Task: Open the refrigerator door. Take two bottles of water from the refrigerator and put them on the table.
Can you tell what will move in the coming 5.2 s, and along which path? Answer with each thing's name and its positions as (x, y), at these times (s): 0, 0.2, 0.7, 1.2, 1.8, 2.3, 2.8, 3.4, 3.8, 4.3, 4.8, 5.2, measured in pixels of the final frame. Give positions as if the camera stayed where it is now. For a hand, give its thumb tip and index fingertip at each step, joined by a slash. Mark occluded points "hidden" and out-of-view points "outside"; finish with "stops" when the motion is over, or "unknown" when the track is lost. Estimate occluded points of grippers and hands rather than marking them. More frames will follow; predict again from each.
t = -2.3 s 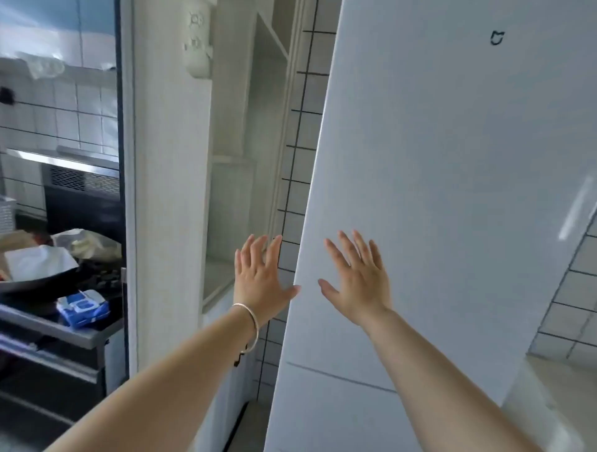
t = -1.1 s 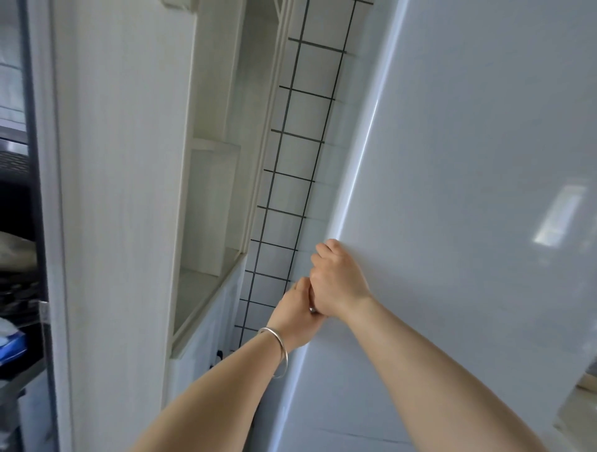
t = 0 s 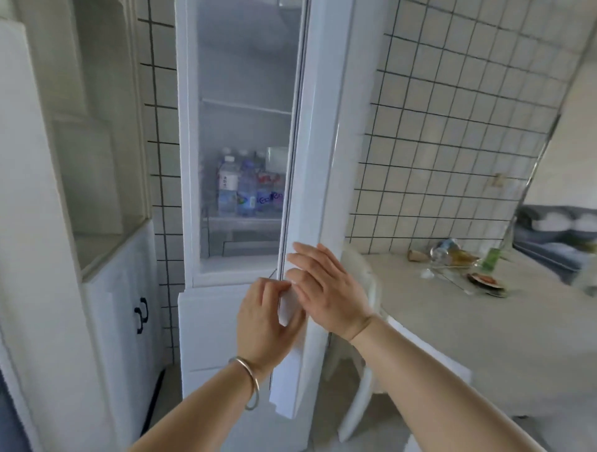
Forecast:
white refrigerator door: (326, 177) (372, 188) (436, 181) (436, 182) (443, 176) (441, 192) stops
white-capped water bottle with white label: (228, 186) (228, 186) (228, 186) (228, 186) (228, 186) (228, 186) (228, 186) (228, 186) (230, 183) (231, 183) (234, 175) (266, 224)
blue-capped water bottle: (247, 189) (247, 189) (247, 189) (247, 189) (247, 189) (247, 189) (247, 189) (247, 189) (250, 187) (251, 188) (257, 180) (294, 237)
left hand: (302, 303)/(290, 291) (367, 326)/(364, 302) (477, 302)/(475, 276) (504, 278)/(501, 248) (506, 278)/(516, 236) (424, 247)/(422, 226) (279, 218)/(272, 203) (236, 200)/(231, 193) (238, 193)/(234, 187) (239, 194)/(236, 187) (245, 180)/(233, 176) (278, 227)/(268, 222)
right hand: (296, 274)/(292, 269) (377, 300)/(371, 287) (501, 262)/(563, 250) (507, 254)/(568, 242) (500, 249)/(566, 237) (467, 253)/(502, 236) (284, 212)/(300, 194) (248, 200)/(266, 192) (242, 194)/(250, 183) (239, 197)/(252, 188) (241, 184)/(259, 180) (276, 235)/(302, 230)

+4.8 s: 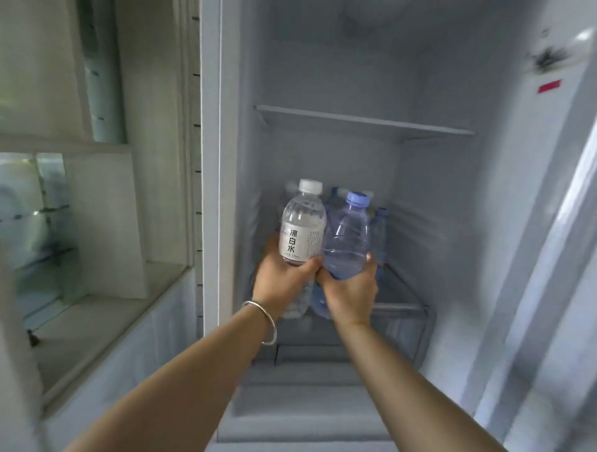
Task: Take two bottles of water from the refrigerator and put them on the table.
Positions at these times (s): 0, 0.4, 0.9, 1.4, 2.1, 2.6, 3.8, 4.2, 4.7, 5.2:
white-capped water bottle with white label: (301, 244) (392, 446) hidden hidden hidden outside (532, 344) (513, 344) stops
blue-capped water bottle: (343, 253) outside hidden hidden hidden outside (556, 347) (540, 346) (544, 350) (547, 352)
left hand: (322, 256)/(299, 245) outside/(390, 422) unknown
right hand: (313, 261)/(347, 251) outside unknown

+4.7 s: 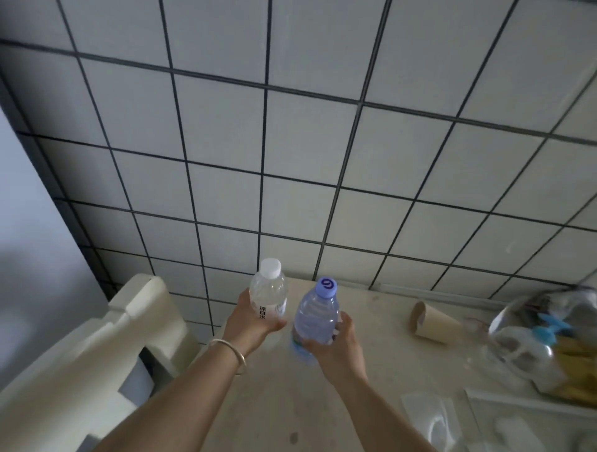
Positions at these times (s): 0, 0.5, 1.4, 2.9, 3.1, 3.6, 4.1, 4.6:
left hand: (289, 325)/(272, 300) (302, 449)/(274, 376) unknown
right hand: (299, 335)/(329, 312) outside unknown

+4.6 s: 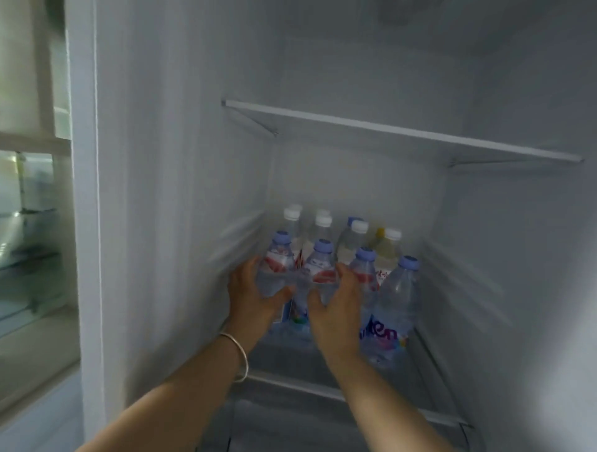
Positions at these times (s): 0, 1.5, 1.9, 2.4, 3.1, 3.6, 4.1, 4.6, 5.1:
blue-capped water bottle: (276, 278) (252, 295) (222, 428) hidden hidden hidden hidden outside outside
blue-capped water bottle: (315, 284) (301, 305) outside hidden hidden hidden hidden outside outside
left hand: (302, 282)/(285, 260) (276, 283)/(257, 274) (254, 415)/(237, 383) unknown
right hand: (310, 285)/(331, 263) (276, 306)/(298, 289) outside/(325, 416) unknown

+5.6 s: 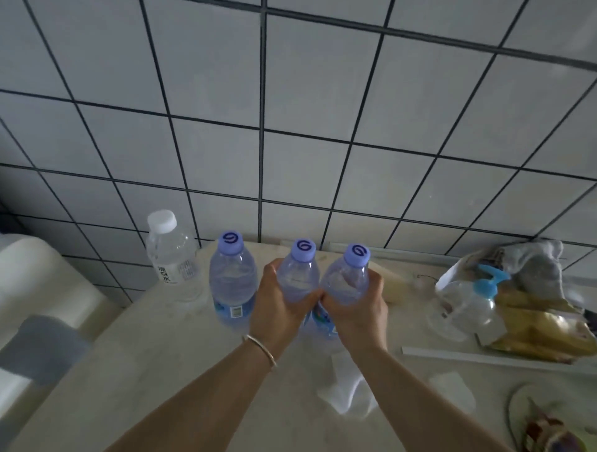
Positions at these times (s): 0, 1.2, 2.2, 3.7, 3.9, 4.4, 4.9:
blue-capped water bottle: (298, 284) (293, 298) stops
blue-capped water bottle: (341, 291) (343, 309) stops

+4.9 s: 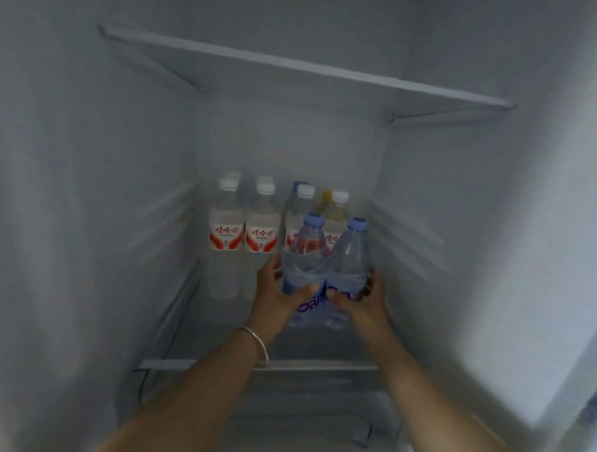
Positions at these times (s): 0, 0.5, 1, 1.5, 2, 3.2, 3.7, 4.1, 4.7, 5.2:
blue-capped Ganten water bottle: (305, 268) (303, 266) (291, 334) hidden hidden hidden outside outside (544, 402) (523, 403)
blue-capped Ganten water bottle: (347, 272) (345, 269) (366, 347) hidden hidden hidden outside outside outside (582, 410)
left hand: (315, 287)/(297, 257) (324, 268)/(299, 254) (321, 346)/(305, 315) unknown
right hand: (322, 291)/(351, 267) (322, 283)/(339, 274) (328, 358)/(370, 334) unknown

